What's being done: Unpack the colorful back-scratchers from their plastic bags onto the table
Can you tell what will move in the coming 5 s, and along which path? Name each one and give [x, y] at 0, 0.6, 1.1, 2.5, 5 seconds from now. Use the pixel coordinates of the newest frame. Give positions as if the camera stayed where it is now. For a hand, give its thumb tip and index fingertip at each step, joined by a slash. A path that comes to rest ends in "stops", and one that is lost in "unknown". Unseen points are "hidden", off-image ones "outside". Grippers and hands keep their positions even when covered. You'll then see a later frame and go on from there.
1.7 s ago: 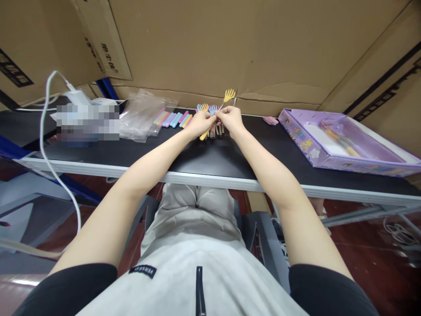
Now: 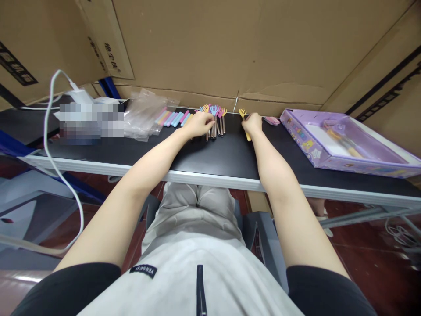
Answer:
long clear plastic bag: hidden hidden hidden [150, 117] [187, 92]
left hand: [211, 123]/[211, 128] [211, 124]/[211, 128] [196, 114]/[197, 119] [171, 119]/[163, 110] [199, 99]/[196, 93]

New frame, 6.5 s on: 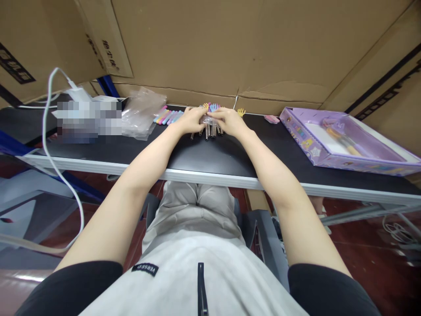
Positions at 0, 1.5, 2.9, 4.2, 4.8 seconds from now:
long clear plastic bag: [187, 117] [186, 115] [181, 115] [171, 114] [171, 114]
left hand: [204, 125]/[208, 116] [205, 128]/[207, 110] [195, 122]/[199, 121] [191, 120]/[190, 117] [195, 123]/[194, 120]
right hand: [209, 120]/[203, 115] [217, 115]/[209, 115] [253, 123]/[257, 122] [242, 123]/[249, 122] [242, 120]/[249, 118]

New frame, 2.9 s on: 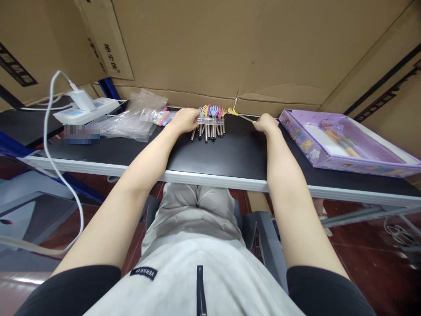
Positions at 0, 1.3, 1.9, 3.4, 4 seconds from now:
yellow back-scratcher: [250, 120] [235, 122] [235, 119] [205, 123] [198, 121]
long clear plastic bag: [181, 117] [172, 116] stops
left hand: [195, 123]/[198, 122] [191, 122]/[190, 119] [195, 124]/[194, 121] [194, 124]/[196, 123] [195, 124]/[197, 123]
right hand: [253, 125]/[256, 124] [242, 124]/[248, 124] [242, 122]/[248, 120] [223, 127]/[227, 124] [215, 126]/[216, 123]

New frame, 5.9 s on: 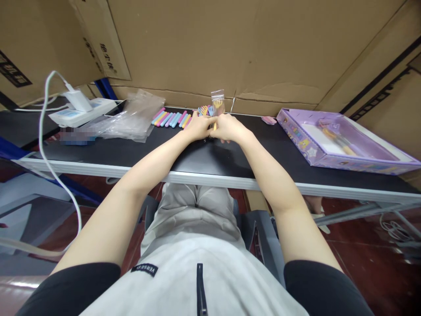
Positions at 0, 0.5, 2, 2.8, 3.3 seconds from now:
yellow back-scratcher: [216, 117] [225, 124] [227, 126] [227, 124] [222, 107]
long clear plastic bag: [218, 112] [227, 121] [229, 125] [229, 122] [224, 107]
left hand: [214, 129]/[218, 126] [218, 134]/[222, 130] [205, 127]/[208, 120] [206, 127]/[206, 119] [213, 107]/[209, 120]
right hand: [214, 135]/[216, 139] [224, 143]/[225, 143] [232, 121]/[236, 127] [229, 122]/[228, 122] [223, 109]/[228, 108]

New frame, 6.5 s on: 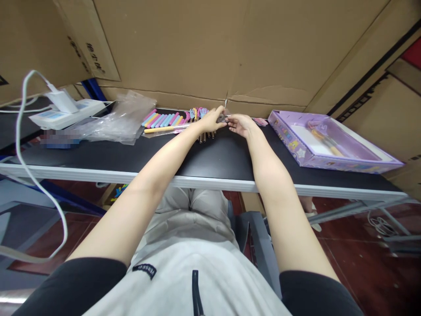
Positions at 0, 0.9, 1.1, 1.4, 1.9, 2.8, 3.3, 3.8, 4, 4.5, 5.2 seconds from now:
small pink label card: [261, 121] [259, 120] [259, 120] [260, 119] [260, 119] [254, 99] [227, 118] [226, 118] [224, 121] stops
left hand: [222, 126]/[226, 116] [221, 128]/[221, 122] [221, 128]/[221, 123] [220, 128]/[221, 123] [220, 128]/[220, 123] [221, 129]/[222, 122] [220, 129]/[222, 120] [224, 121]/[221, 117] [218, 118]/[217, 118] [214, 117]/[213, 120] [215, 115]/[213, 120]
right hand: [228, 119]/[228, 117] [262, 122]/[267, 121] [261, 124]/[268, 121] [261, 124]/[269, 118] [260, 124]/[267, 117] [256, 102]/[252, 99] [226, 120]/[230, 116] [226, 120]/[231, 117] [225, 121]/[231, 117] [224, 122]/[229, 117] [224, 120]/[223, 118]

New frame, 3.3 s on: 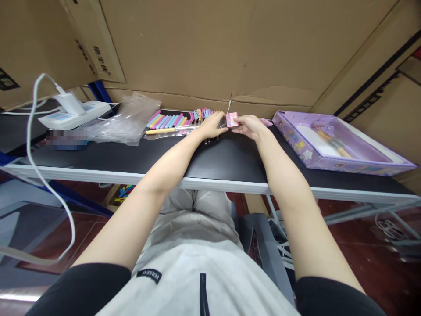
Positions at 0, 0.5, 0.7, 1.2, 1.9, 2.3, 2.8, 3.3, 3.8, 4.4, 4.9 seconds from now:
small pink label card: [232, 119] [231, 120] [229, 122] [227, 122] [227, 122] [226, 123] [227, 124] [227, 123] [227, 122] [225, 123] [224, 123]
left hand: [224, 130]/[226, 121] [228, 122]/[225, 118] [222, 119]/[221, 119] stops
right hand: [231, 121]/[235, 118] [231, 121]/[236, 118] [229, 123]/[235, 118] [229, 124]/[233, 118] [228, 121]/[228, 119] stops

